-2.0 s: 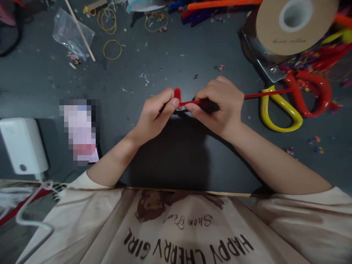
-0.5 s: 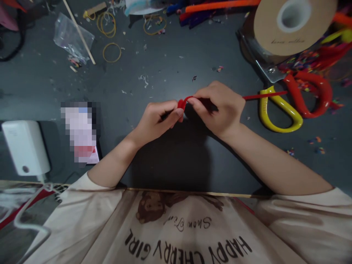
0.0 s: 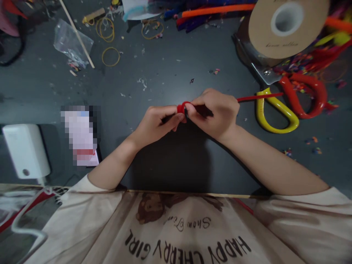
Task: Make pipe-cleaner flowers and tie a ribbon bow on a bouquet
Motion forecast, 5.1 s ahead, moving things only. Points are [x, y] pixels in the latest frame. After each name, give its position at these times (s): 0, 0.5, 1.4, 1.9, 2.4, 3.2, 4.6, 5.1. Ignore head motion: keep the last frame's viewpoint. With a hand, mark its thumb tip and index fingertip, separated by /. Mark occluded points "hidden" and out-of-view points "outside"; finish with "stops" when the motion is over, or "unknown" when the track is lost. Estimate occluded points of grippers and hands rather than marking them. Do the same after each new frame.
red pipe cleaner: [183, 106] [183, 107] [181, 103] [180, 99] [179, 105] [178, 113] [176, 112] [178, 105]
left hand: [185, 115]/[179, 127] [186, 117]/[176, 129] [178, 105]/[174, 113] [176, 102]/[173, 109] [177, 100]/[175, 111] [176, 103]/[168, 120] [176, 101]/[174, 114] [183, 106]/[176, 116]
right hand: [186, 105]/[189, 112] [184, 106]/[190, 116] [189, 102]/[186, 109] [183, 100]/[184, 108] [180, 106]/[175, 98] [180, 118]/[174, 112] [182, 110]/[177, 113] [196, 90]/[189, 83]

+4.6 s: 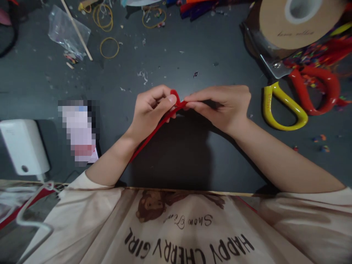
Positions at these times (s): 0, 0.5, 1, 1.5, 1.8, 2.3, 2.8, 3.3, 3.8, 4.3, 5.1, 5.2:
red pipe cleaner: [178, 106] [181, 99] [180, 99] [179, 99] [183, 104] [183, 110] [186, 104] [180, 103] [182, 102] [184, 105] [183, 108] [182, 97]
left hand: [179, 95]/[176, 109] [185, 100]/[178, 111] [183, 99]/[177, 111] [183, 96]/[175, 110] [185, 101]/[179, 114] [182, 102]/[174, 120] [181, 103]/[186, 113] [178, 94]/[176, 111] [184, 98]/[180, 111] [186, 105]/[177, 115] [191, 109]/[178, 122] [188, 100]/[178, 113]
right hand: [184, 104]/[179, 108] [200, 82]/[193, 75] [185, 102]/[177, 99] [185, 102]/[180, 100] [186, 98]/[189, 103] [186, 101]/[190, 108] [189, 91]/[194, 103] [182, 110]/[177, 96] [182, 104]/[183, 104] [183, 107]/[185, 108] [190, 117]/[179, 121] [187, 104]/[182, 104]

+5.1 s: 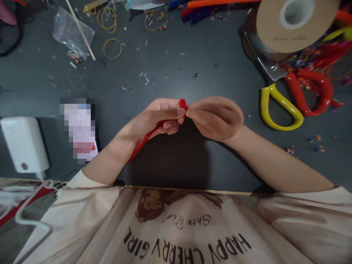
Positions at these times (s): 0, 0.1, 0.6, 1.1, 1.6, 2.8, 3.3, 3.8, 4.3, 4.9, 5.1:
red pipe cleaner: [184, 107] [183, 96] [184, 99] [183, 108] [182, 96] [185, 103] [187, 104] [184, 102] [187, 102] [182, 109] [180, 110]
left hand: [191, 108]/[178, 120] [189, 99]/[178, 111] [185, 102]/[179, 110] [189, 110]/[177, 118] [184, 94]/[176, 109] [189, 105]/[179, 115] [187, 100]/[179, 113] [180, 97]/[179, 111] [184, 99]/[181, 110] [175, 103]/[166, 118] [173, 103]/[166, 118]
right hand: [190, 115]/[180, 119] [188, 103]/[183, 103] [182, 95]/[187, 102] [186, 109]/[184, 113] [189, 92]/[187, 102] [194, 97]/[186, 110] [190, 92]/[193, 107] [181, 103]/[187, 108] [186, 100]/[192, 109] [186, 107]/[189, 114] [186, 110]/[188, 117]

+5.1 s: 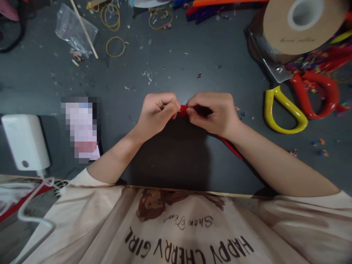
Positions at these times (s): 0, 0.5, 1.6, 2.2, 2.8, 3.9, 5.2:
red pipe cleaner: [183, 111] [185, 104] [185, 106] [184, 101] [185, 101] [190, 104] [185, 100]
left hand: [176, 104]/[169, 119] [173, 93]/[169, 109] [186, 102]/[173, 112] [186, 95]/[178, 107] [183, 100]/[176, 112] [190, 110]/[180, 121] [184, 90]/[176, 101]
right hand: [189, 111]/[191, 118] [187, 107]/[189, 114] [185, 113]/[194, 119] [181, 110]/[187, 116] [186, 100]/[192, 104] [195, 100]/[200, 111] [186, 97]/[190, 95]

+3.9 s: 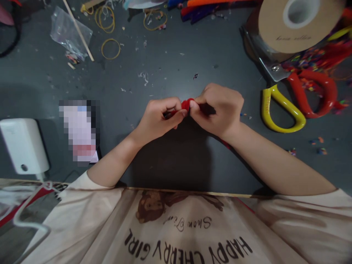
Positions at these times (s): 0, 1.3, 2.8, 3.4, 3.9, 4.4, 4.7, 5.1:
red pipe cleaner: [186, 105] [182, 101] [183, 102] [184, 104] [181, 108] [180, 101] [183, 103] [182, 112]
left hand: [187, 111]/[177, 122] [180, 91]/[172, 102] [186, 97]/[179, 111] [184, 107]/[177, 118] [188, 109]/[175, 123] [182, 105]/[176, 115] [183, 108]/[176, 118] [195, 115]/[177, 127]
right hand: [191, 101]/[197, 112] [182, 98]/[186, 96] [189, 102]/[190, 96] [181, 107]/[186, 108] [189, 117]/[179, 119] [179, 98]/[186, 106] [182, 104]/[186, 107] [191, 119]/[179, 121]

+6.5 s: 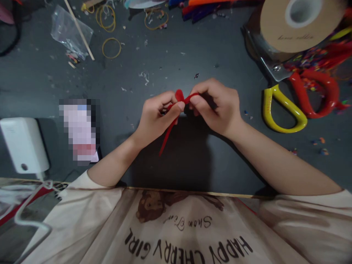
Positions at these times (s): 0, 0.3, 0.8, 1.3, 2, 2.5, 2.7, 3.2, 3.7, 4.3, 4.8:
red pipe cleaner: [184, 101] [188, 96] [187, 105] [185, 108] [183, 111] [183, 109] [182, 107] [182, 103] [181, 104] [182, 102] [185, 104]
left hand: [187, 102]/[176, 116] [182, 98]/[176, 112] [183, 101]/[179, 115] [182, 99]/[177, 112] [182, 100]/[176, 113] [177, 102]/[170, 115] [182, 99]/[175, 111] [186, 98]/[181, 106] [185, 104]/[177, 113] [186, 103]/[175, 115] [191, 109]/[179, 119]
right hand: [191, 97]/[187, 106] [192, 89]/[193, 98] [182, 106]/[192, 112] [184, 108]/[192, 115] [183, 111]/[190, 118] [184, 107]/[188, 116] [180, 106]/[187, 113] [182, 108]/[185, 115] [187, 101]/[188, 106] [186, 99]/[187, 103] [190, 99]/[185, 104]

